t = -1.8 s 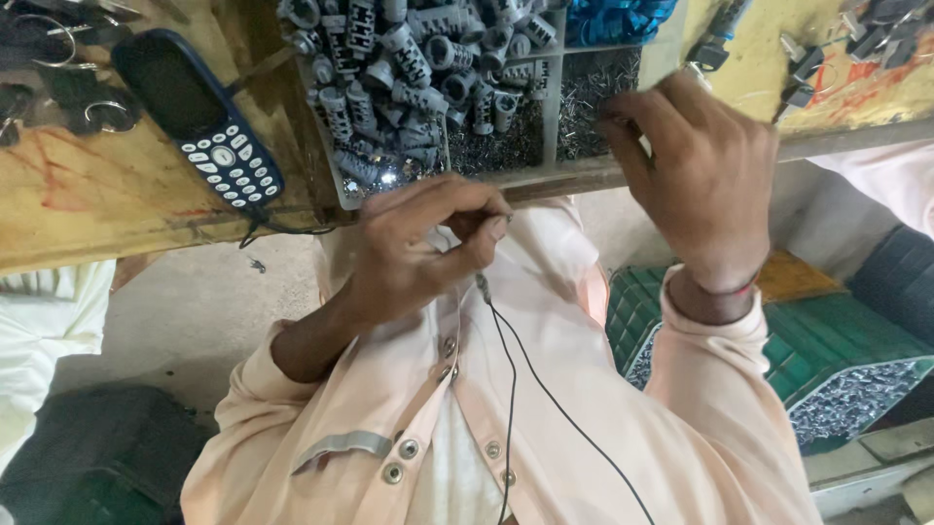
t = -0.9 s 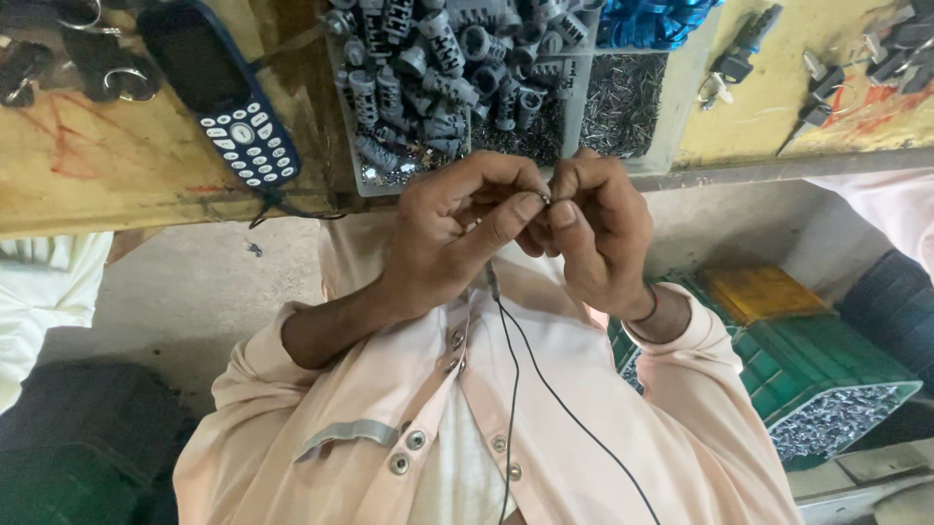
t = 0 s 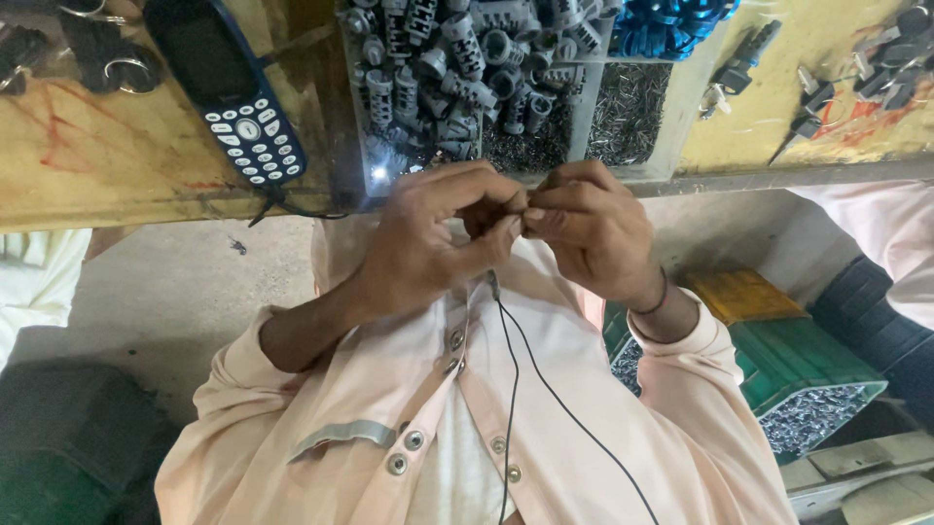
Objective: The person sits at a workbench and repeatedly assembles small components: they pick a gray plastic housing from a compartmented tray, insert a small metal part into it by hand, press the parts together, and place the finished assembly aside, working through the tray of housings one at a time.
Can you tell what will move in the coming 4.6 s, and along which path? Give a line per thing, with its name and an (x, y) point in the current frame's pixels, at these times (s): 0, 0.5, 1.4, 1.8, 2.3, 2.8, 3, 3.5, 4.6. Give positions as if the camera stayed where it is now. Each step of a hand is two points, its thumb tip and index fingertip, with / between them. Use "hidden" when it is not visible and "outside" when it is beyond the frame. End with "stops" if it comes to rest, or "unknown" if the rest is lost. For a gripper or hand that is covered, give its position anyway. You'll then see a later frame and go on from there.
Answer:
black keys on a ring with lock cylinder: (733, 76) (733, 76) (733, 76) (733, 76) (733, 76) (733, 76) (733, 76) (733, 76) (855, 87)
gray slotted lock housing: hidden (552, 183) (544, 200) (551, 202) (546, 211) (552, 206) (554, 205) (560, 200) (552, 208)
small metal lock part: (522, 217) (537, 215) (532, 202) (538, 191) hidden hidden hidden hidden hidden
left hand: (518, 226)/(515, 209) (523, 218)/(530, 210) (534, 210)/(516, 210) (529, 202)/(518, 204) (537, 218)/(539, 192) (536, 218)/(548, 198) (526, 210)/(541, 184) (531, 218)/(538, 212) (562, 219)/(569, 189)
right hand: (530, 218)/(532, 208) (561, 188)/(576, 158) (561, 193)/(545, 184) (551, 197)/(559, 175) (545, 243)/(559, 187) outside outside (589, 206)/(576, 190) (821, 130)/(838, 103)

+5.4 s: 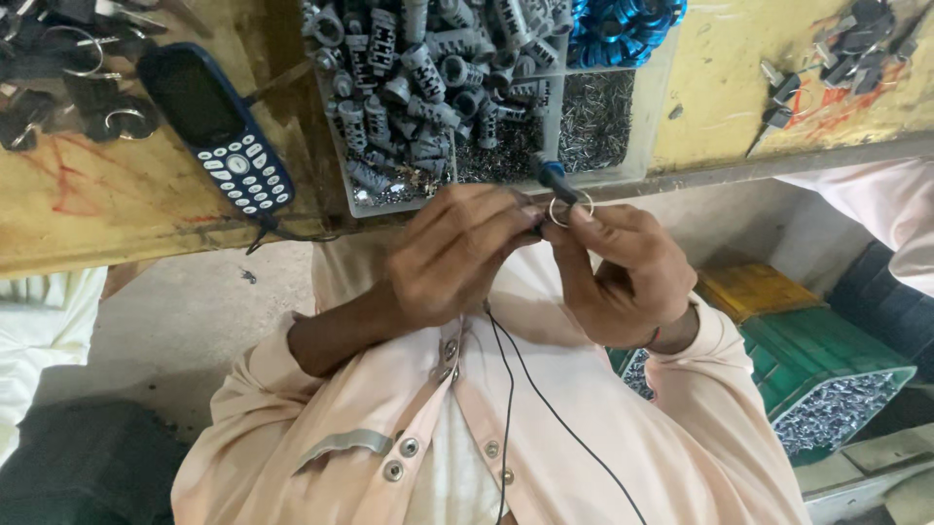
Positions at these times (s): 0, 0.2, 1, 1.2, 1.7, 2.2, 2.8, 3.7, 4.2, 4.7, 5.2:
black keys on a ring with lock cylinder: (565, 195) (557, 200) (573, 208) (561, 194) (551, 185) (580, 173) (581, 148) (586, 166) (536, 170) hidden hidden
pair of black-headed keys: (781, 102) (781, 102) (781, 102) (781, 102) (781, 102) (781, 102) (781, 102) (781, 102) (781, 102) (781, 102) (863, 224)
gray slotted lock housing: (528, 225) (529, 236) (529, 244) (530, 237) (531, 224) (535, 221) (541, 217) (529, 221) (507, 203) hidden hidden
blue metal cap: (539, 227) (541, 237) (541, 246) (545, 237) (549, 221) (611, 221) (555, 212) (549, 218) (527, 202) hidden hidden
left hand: (528, 234)/(523, 205) (532, 241)/(529, 212) (530, 253)/(537, 225) (531, 245)/(539, 217) (535, 232)/(525, 213) (565, 282)/(529, 219) (555, 220)/(531, 184) (556, 249)/(536, 184) (523, 226)/(509, 175) (495, 266)/(481, 265) (527, 239)/(513, 238)
right hand: (564, 225)/(590, 222) (565, 230)/(595, 220) (579, 242)/(609, 235) (579, 225)/(605, 209) (515, 236)/(568, 189) (560, 204)/(601, 182) (549, 223)/(575, 168) (593, 218)/(611, 198) (503, 225)/(562, 175) (912, 106)/(922, 96) (861, 191)/(859, 175)

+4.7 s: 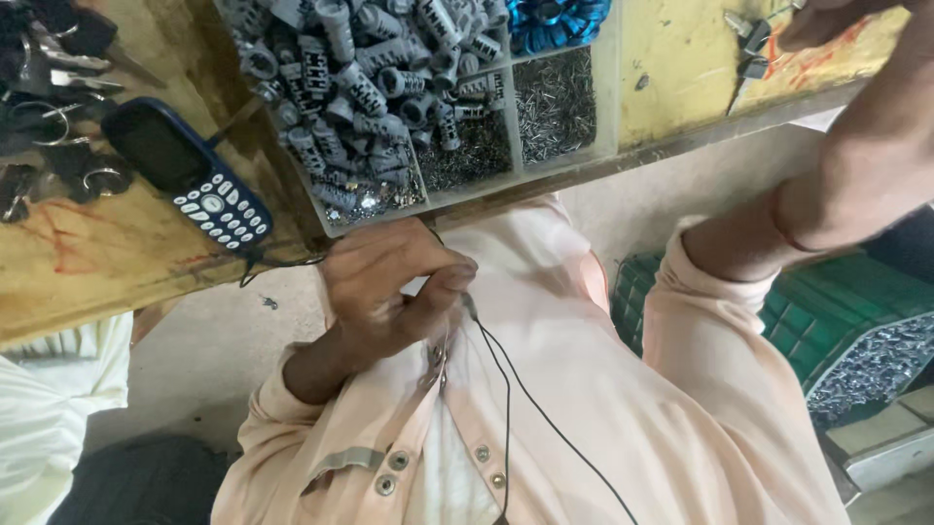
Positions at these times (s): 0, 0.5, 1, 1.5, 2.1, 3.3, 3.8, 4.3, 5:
pair of black-headed keys: (753, 54) (851, 169) (823, 70) (733, 44) stops
small metal lock part: (642, 82) (642, 82) (642, 82) (656, 76) (560, 183) (504, 216) (499, 220) (488, 229) hidden
left hand: (467, 268)/(456, 268) (502, 235)/(487, 235) (503, 250)/(491, 249) (527, 252)/(511, 245) (547, 196)/(547, 184) (493, 215)/(478, 203) (485, 243)/(475, 207) (485, 233)/(467, 218) (384, 241)/(371, 218)
right hand: (891, 35)/(902, 22) (847, 133)/(842, 117) (842, 60)/(825, 55) (659, 87)/(675, 83) (562, 179)/(586, 170) (526, 235)/(525, 199) (521, 209)/(533, 206) (504, 215)/(510, 206) (453, 200)/(451, 187)

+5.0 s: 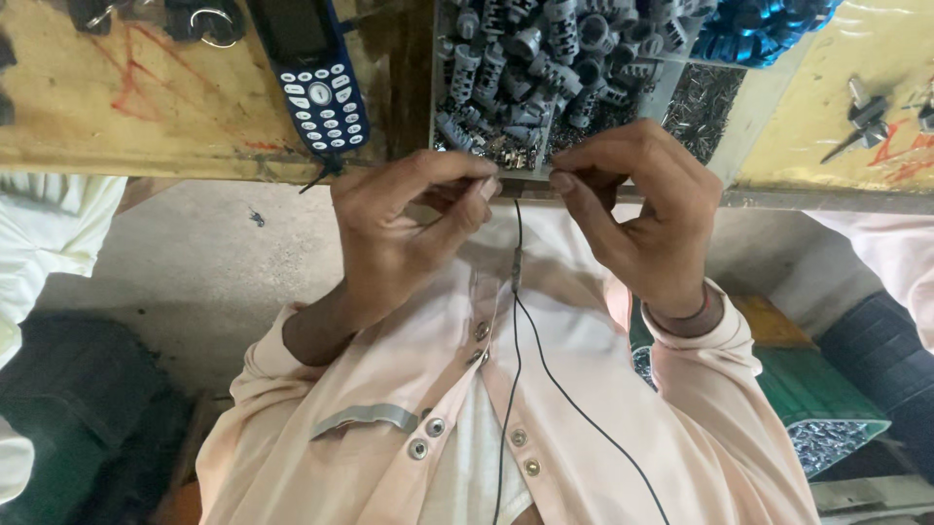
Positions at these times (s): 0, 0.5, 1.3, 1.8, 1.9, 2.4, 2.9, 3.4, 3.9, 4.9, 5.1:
small metal lock part: hidden (526, 186) (593, 184) (607, 169) (589, 155) (614, 182) (602, 203) (597, 204) (614, 193) (587, 230) (594, 229)
left hand: (488, 196)/(485, 168) (518, 192)/(492, 184) (574, 195)/(583, 170) (587, 177)/(601, 146) (576, 168)/(589, 137) (589, 187)/(610, 163) (592, 205)/(595, 189) (587, 208)/(590, 197) (602, 195)/(613, 185) (580, 236)/(582, 227) (584, 236)/(583, 220)
right hand: (564, 178)/(576, 163) (603, 150)/(619, 140) (631, 148)/(636, 141) (633, 163)/(620, 170) (638, 142)/(635, 152) (623, 169)/(603, 185) (627, 172)/(641, 156) (682, 146)/(688, 140) (614, 213)/(629, 199) (600, 120)/(622, 106) (606, 111)/(629, 101)

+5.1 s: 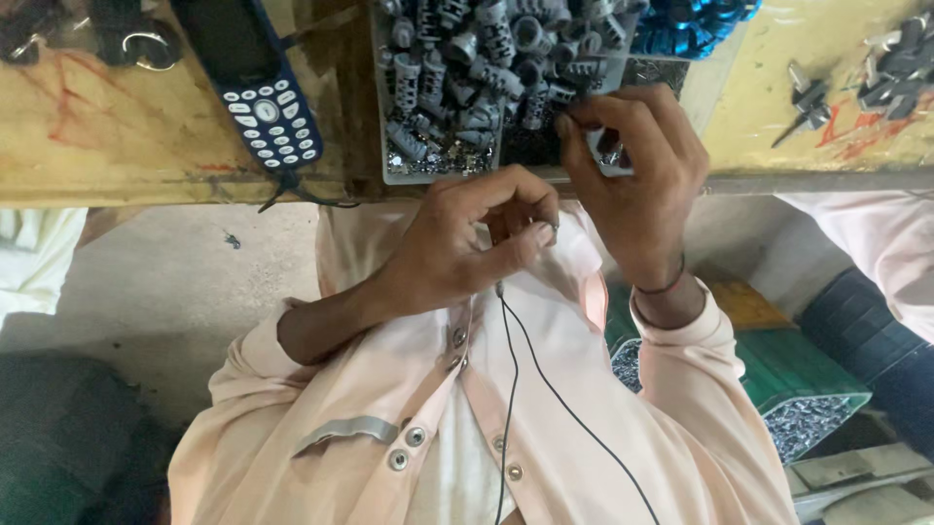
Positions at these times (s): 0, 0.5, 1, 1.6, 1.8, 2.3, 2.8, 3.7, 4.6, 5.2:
pair of black-headed keys: (808, 104) (808, 104) (808, 104) (808, 104) (808, 104) (808, 104) (808, 104) (921, 88) (761, 106) (761, 106)
gray slotted lock housing: hidden (571, 193) (555, 201) (547, 220) (548, 219) (568, 194) (567, 194) (559, 206) (780, 46) (780, 46)
blue metal cap: hidden hidden hidden hidden hidden (586, 201) (583, 193) (574, 207) (773, 69) (773, 69)
small metal lock part: (555, 227) (562, 215) (545, 197) hidden hidden hidden hidden hidden hidden hidden
left hand: (544, 235)/(544, 220) (555, 217)/(557, 208) (541, 210)/(522, 205) (548, 237)/(552, 215) (551, 233)/(557, 213) (550, 220)/(555, 206) (554, 221)/(553, 211) (590, 223)/(608, 175) (425, 183)/(434, 171) (460, 191)/(459, 180)
right hand: (556, 111)/(576, 100) (580, 206)/(597, 176) (577, 189)/(568, 179) (726, 42)/(742, 51) (763, 9)/(780, 20) (601, 218)/(602, 188) (602, 198)/(605, 181) (886, 111)/(858, 94) (617, 155)/(625, 136) (579, 153)/(582, 142)

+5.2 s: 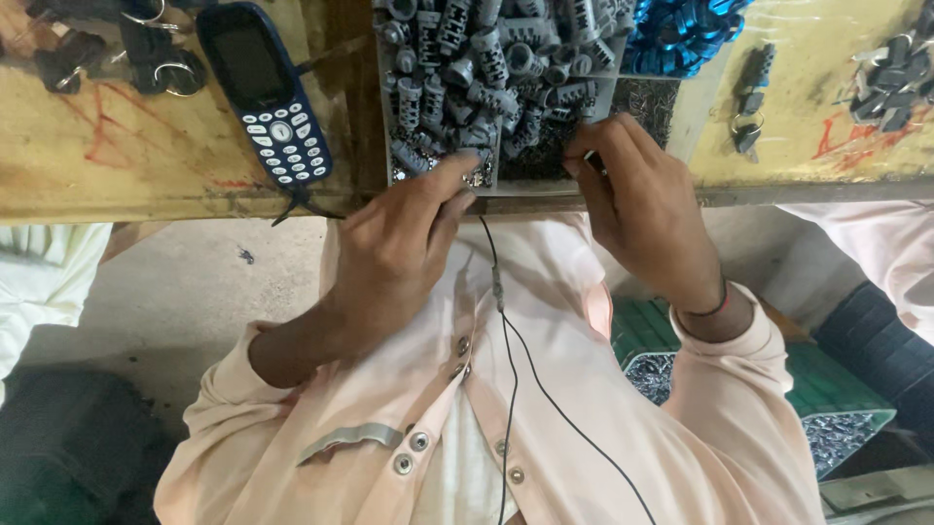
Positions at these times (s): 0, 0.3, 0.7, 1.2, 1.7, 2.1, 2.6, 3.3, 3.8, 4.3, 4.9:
gray slotted lock housing: hidden hidden hidden hidden hidden hidden hidden hidden hidden (532, 126) (562, 217)
small metal lock part: hidden (562, 209) (570, 212) (579, 207) (573, 216) (555, 208) (564, 220) (567, 208) (536, 232) (540, 249) (548, 222)
left hand: (461, 204)/(460, 193) (551, 212)/(557, 190) (552, 211)/(566, 191) (562, 212)/(575, 191) (551, 216)/(576, 194) (546, 214)/(548, 196) (551, 229)/(556, 211) (552, 215)/(558, 196) (532, 237)/(540, 221) (530, 257)/(536, 241) (543, 232)/(529, 224)
right hand: (575, 167)/(578, 156) (584, 203)/(571, 210) (588, 208)/(566, 209) (596, 203)/(571, 216) (582, 211)/(581, 198) (584, 180)/(599, 171) (643, 149)/(649, 148) (570, 220)/(585, 205) (544, 238)/(554, 228) (545, 174)/(540, 147) (562, 209)/(570, 194)

